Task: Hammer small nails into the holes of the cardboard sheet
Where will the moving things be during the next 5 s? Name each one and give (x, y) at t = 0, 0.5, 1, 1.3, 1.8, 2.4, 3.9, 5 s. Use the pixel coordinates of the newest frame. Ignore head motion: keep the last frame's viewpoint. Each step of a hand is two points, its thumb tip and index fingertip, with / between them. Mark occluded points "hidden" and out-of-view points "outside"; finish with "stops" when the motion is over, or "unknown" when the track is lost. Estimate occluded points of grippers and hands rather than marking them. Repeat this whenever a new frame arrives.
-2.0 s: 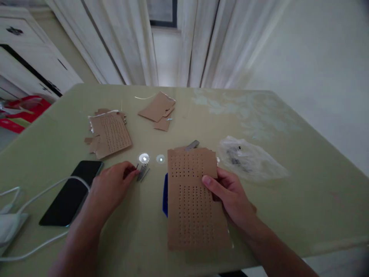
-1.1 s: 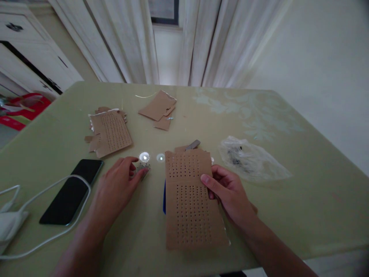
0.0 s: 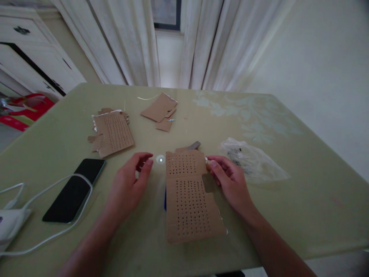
wooden-handled hammer: (195, 146) (195, 146) (211, 166) (211, 166) (214, 159) (228, 168) (223, 171) (223, 172)
small nail: hidden hidden hidden hidden (144, 159) (168, 176) (169, 174) (171, 173)
left hand: (153, 161)/(153, 159) (137, 166)/(136, 172) (134, 171)/(133, 176) (132, 173)/(131, 180) (143, 163)/(146, 158) (160, 176)/(164, 175) (161, 173)/(166, 174) (162, 172)/(168, 175)
right hand: (209, 160)/(205, 161) (209, 160)/(211, 156) (208, 167)/(207, 165) (209, 168)/(207, 168) (214, 162)/(213, 162) (222, 159)/(219, 167) (215, 161)/(214, 170) (217, 163)/(214, 170)

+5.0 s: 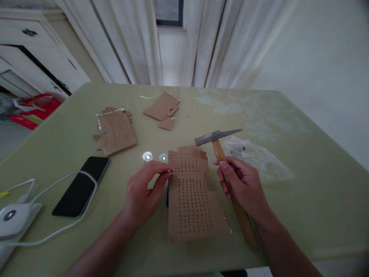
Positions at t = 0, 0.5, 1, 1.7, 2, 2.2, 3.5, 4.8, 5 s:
wooden-handled hammer: (225, 171) (226, 162) (207, 176) (215, 170) (211, 170) (204, 177) (218, 150) (217, 153) (215, 154)
left hand: (164, 171)/(170, 173) (171, 169)/(175, 172) (173, 169)/(176, 171) (180, 176)/(179, 166) (181, 178)/(179, 164) (182, 179)/(180, 163) (139, 168)/(137, 170) (170, 168)/(175, 170) (170, 168)/(175, 171)
right hand: (219, 162)/(216, 169) (223, 174)/(219, 171) (213, 183)/(211, 182) (213, 181)/(212, 179) (209, 179)/(210, 180) (207, 184)/(206, 185) (214, 157)/(215, 162) (215, 160)/(218, 167) (215, 162)/(222, 172)

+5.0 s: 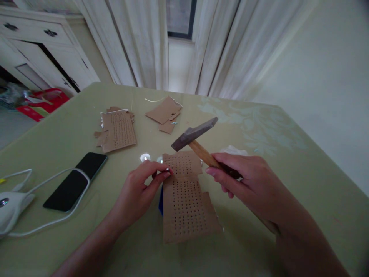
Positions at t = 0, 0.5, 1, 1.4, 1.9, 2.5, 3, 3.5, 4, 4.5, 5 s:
wooden-handled hammer: (210, 161) (210, 174) (203, 182) (204, 181) (211, 179) (201, 184) (216, 160) (208, 163) (200, 170) (200, 170) (208, 162)
left hand: (166, 171)/(170, 174) (167, 172)/(171, 174) (167, 172)/(169, 177) (167, 172)/(170, 177) (168, 173)/(172, 177) (167, 174)/(171, 177) (174, 179)/(176, 174) (175, 180)/(175, 174) (174, 180)/(173, 168) (169, 175)/(166, 159) (139, 166)/(137, 169)
right hand: (209, 168)/(215, 179) (210, 186)/(212, 192) (210, 194)/(206, 196) (212, 195)/(206, 197) (215, 194)/(210, 195) (210, 197)/(204, 197) (228, 167)/(216, 159) (218, 171)/(204, 162) (209, 173)/(198, 167) (210, 173)/(199, 169) (218, 167)/(205, 162)

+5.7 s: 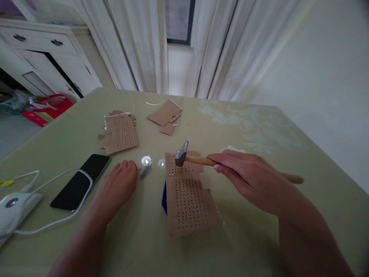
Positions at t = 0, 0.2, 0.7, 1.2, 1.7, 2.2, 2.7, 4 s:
wooden-handled hammer: (206, 162) (207, 160) (212, 157) (209, 159) (209, 159) (208, 159) (213, 155) (208, 164)
small nail: hidden (140, 159) (174, 167) (175, 167) (176, 168) (176, 169) (177, 169) (177, 172)
left hand: (135, 172)/(135, 177) (140, 160)/(141, 161) (171, 164)/(173, 166) (172, 169)/(175, 170) (172, 168)/(176, 170) (173, 169)/(177, 170) (174, 169)/(178, 172) (175, 172)/(179, 176)
right hand: (216, 165)/(205, 160) (217, 164)/(205, 160) (222, 160)/(210, 156) (218, 163)/(208, 159) (219, 164)/(207, 159) (217, 163)/(207, 159) (223, 163)/(209, 156) (218, 169)/(205, 162)

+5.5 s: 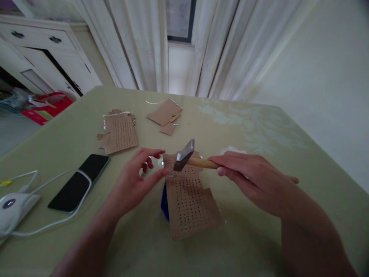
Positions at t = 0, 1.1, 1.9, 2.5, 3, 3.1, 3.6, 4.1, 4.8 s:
small nail: hidden (143, 165) (176, 169) (177, 170) (178, 170) (176, 172) (178, 173) (179, 176) hidden
left hand: (164, 167)/(162, 154) (141, 164)/(141, 169) (173, 168)/(177, 169) (173, 170)/(177, 170) (174, 170)/(177, 173) (173, 170)/(177, 172) (175, 171)/(177, 174) (177, 175)/(179, 179) (181, 178)/(181, 171)
right hand: (217, 168)/(205, 163) (218, 167)/(206, 162) (219, 164)/(208, 160) (221, 166)/(208, 160) (224, 169)/(208, 161) (221, 170)/(207, 165) (223, 170)/(208, 162) (225, 172)/(209, 164) (221, 170)/(207, 164)

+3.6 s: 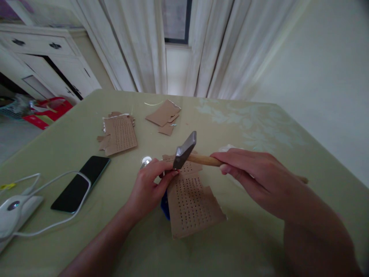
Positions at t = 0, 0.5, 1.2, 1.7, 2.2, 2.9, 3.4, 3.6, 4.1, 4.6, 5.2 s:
wooden-handled hammer: (209, 161) (210, 165) (207, 165) (206, 168) (211, 162) (212, 160) (214, 159) (215, 159) (214, 159) (217, 158) (212, 162)
small nail: hidden hidden hidden hidden hidden (149, 153) (179, 167) (182, 167) (182, 169) stops
left hand: (175, 170)/(177, 173) (176, 174)/(178, 178) (180, 177)/(181, 170) (181, 179)/(181, 166) (138, 165)/(138, 168) (147, 157)/(148, 156) (177, 167)/(179, 167) (178, 169)/(181, 168) (179, 169)/(183, 170) (181, 170)/(183, 171) (181, 170)/(184, 173)
right hand: (221, 167)/(207, 160) (223, 169)/(207, 162) (219, 168)/(205, 163) (217, 170)/(203, 166) (221, 165)/(208, 162) (224, 164)/(210, 160) (227, 163)/(213, 158) (227, 162)/(213, 158) (226, 163)/(213, 159) (229, 164)/(215, 157) (226, 165)/(211, 160)

